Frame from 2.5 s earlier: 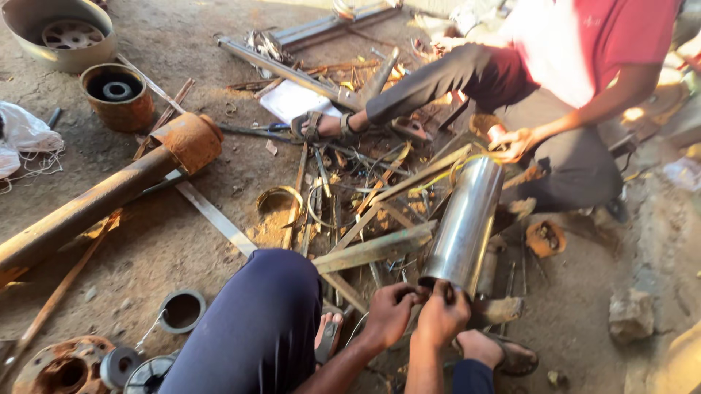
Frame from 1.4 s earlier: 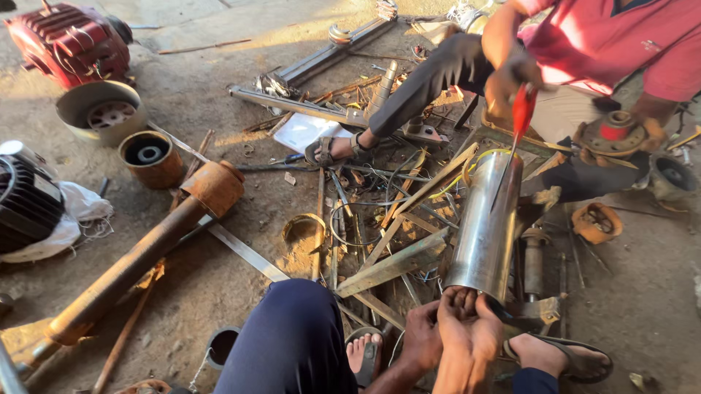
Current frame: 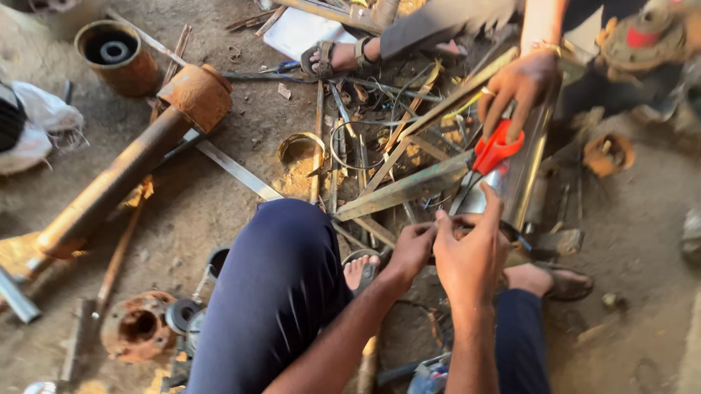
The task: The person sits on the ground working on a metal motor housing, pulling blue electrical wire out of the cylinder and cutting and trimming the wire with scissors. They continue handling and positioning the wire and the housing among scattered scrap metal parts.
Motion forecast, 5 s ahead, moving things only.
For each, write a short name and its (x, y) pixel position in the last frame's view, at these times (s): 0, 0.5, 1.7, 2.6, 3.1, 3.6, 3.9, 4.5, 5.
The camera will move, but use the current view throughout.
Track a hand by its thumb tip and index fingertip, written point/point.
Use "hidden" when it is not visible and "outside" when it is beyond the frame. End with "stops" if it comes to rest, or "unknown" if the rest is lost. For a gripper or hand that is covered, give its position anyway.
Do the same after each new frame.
red-handled scissors: (487, 162) (479, 183) (424, 343) (437, 343) (435, 330) (432, 316) (430, 320) (442, 304) (449, 285)
long blue wire strip: (524, 242) (524, 242) (524, 242) (492, 285) (481, 261) (471, 239) (484, 254) (472, 347) (470, 341)
left hand: (439, 219)/(451, 230) (447, 222)/(448, 238) (423, 341)/(401, 341) (482, 226)/(485, 233) unknown
right hand: (437, 215)/(474, 189) (444, 263)/(456, 250) (430, 311)/(419, 313) (444, 347)/(430, 335) unknown

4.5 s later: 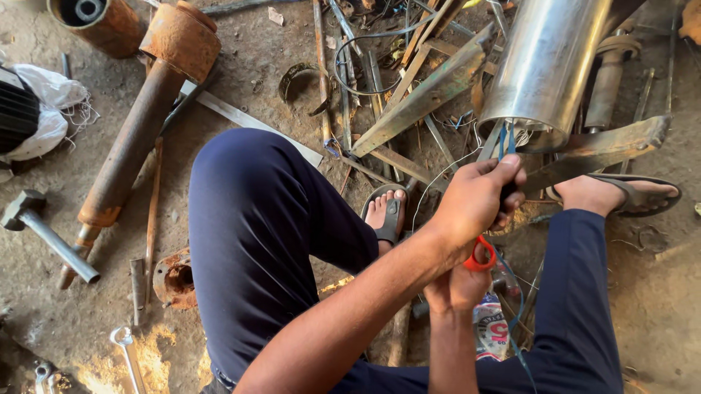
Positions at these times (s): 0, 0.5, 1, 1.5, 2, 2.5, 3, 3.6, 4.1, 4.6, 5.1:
red-handled scissors: (479, 235) (485, 212) (484, 207) (483, 224) (480, 224) (477, 197) (479, 189) (480, 196) (483, 192) (482, 189) (483, 186)
long blue wire strip: (510, 285) (497, 277) (498, 293) (492, 310) (490, 325) (479, 303) (472, 304) (476, 313) (483, 322) (492, 332) (496, 336)
left hand: (514, 156)/(521, 183) (511, 156)/(515, 184) (510, 154)/(512, 180) (498, 165)/(494, 197) (482, 170)/(482, 194) (480, 160)/(477, 180) (475, 158)/(474, 171) (473, 153)/(467, 170) (466, 151)/(460, 163) (463, 154)/(466, 166) (465, 152)/(465, 165)
right hand: (489, 247)/(464, 223) (499, 212)/(497, 214) (499, 206)/(499, 202) (497, 224)/(484, 225) (484, 230)/(477, 207) (493, 217)/(468, 194) (493, 215)/(466, 184) (498, 214)/(472, 183) (500, 216)/(468, 178) (496, 213)/(475, 174) (496, 210)/(474, 175)

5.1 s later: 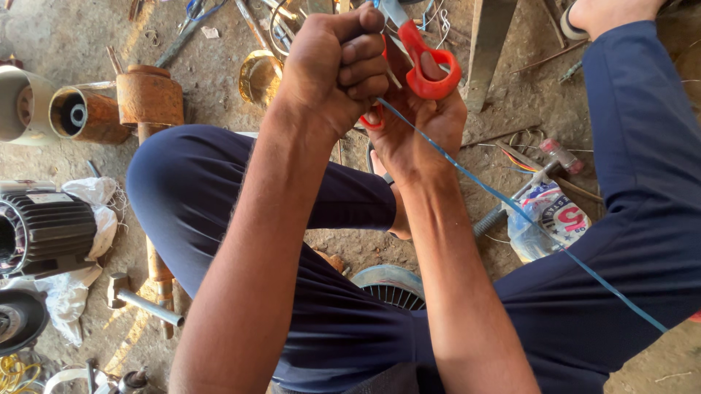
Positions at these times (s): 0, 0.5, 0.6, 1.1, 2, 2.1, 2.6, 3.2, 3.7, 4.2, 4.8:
red-handled scissors: (411, 38) (428, 70) (425, 65) (396, 90) (461, 245) (528, 233) (476, 80) (455, 95) (440, 69) (436, 60) (441, 61)
long blue wire strip: (504, 199) (510, 203) (506, 198) (581, 283) (599, 243) stops
left hand: (366, 12)/(367, 23) (364, 15)/(337, 39) (365, 16)/(338, 40) (363, 56)/(371, 85) outside outside outside outside outside outside outside
right hand: (439, 57)/(398, 34) (448, 63)/(393, 56) (445, 53)/(396, 42) (428, 107)/(383, 92) (489, 271)/(463, 239) (542, 245)/(509, 210) (523, 108)/(486, 91) (500, 123)/(465, 112) (476, 88)/(442, 82) (462, 76)/(426, 64) (452, 73)/(411, 71)

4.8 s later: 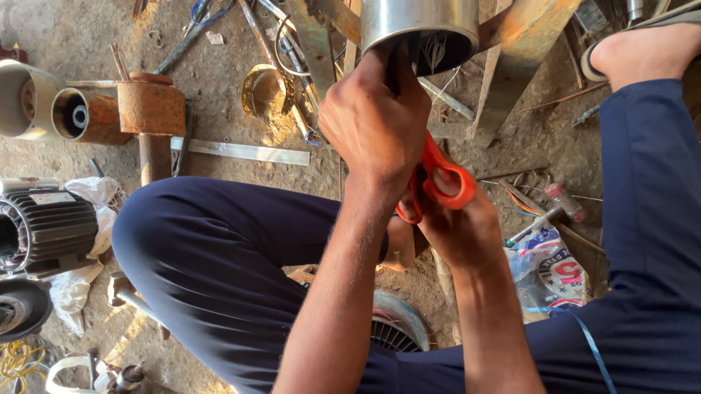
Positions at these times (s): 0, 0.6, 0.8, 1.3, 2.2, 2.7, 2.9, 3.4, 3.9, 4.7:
red-handled scissors: (436, 164) (431, 167) (430, 170) (433, 168) (434, 170) (450, 264) (474, 251) (486, 229) (460, 236) (460, 236)
left hand: (401, 49)/(396, 57) (399, 53)/(394, 63) (401, 54)/(394, 62) (401, 58)/(396, 63) (402, 51)/(400, 49) (360, 159)/(349, 163) (391, 137)/(368, 99) (404, 95)/(405, 32) (376, 118)/(348, 84) (377, 60)/(370, 64)
right hand: (447, 172)/(407, 154) (435, 164)/(400, 155) (435, 162)/(402, 157) (440, 158)/(408, 152) (442, 157)/(412, 149) (470, 296)/(455, 253) (487, 277)/(485, 240) (486, 247)/(495, 239) (486, 226)/(488, 214) (452, 39)/(435, 54)

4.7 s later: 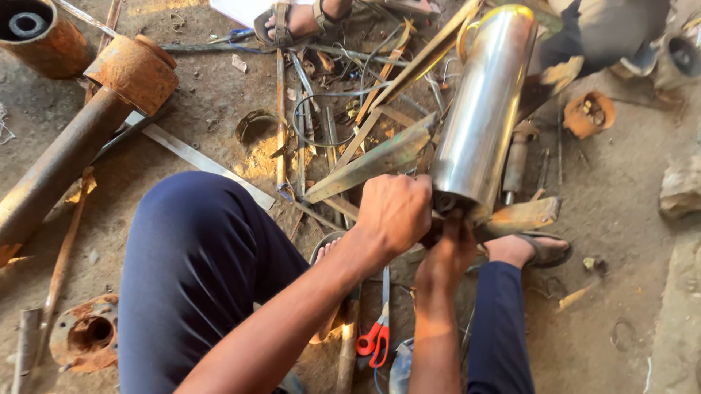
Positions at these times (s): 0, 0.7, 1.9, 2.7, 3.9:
left hand: (424, 200)/(417, 199) (423, 213)/(417, 194) (416, 228)/(413, 217) (379, 202)/(421, 186) (385, 210)/(393, 204)
right hand: (458, 210)/(439, 208) (456, 221)/(440, 225) (441, 222)/(419, 223) (415, 233)/(446, 207) (409, 226)/(444, 196)

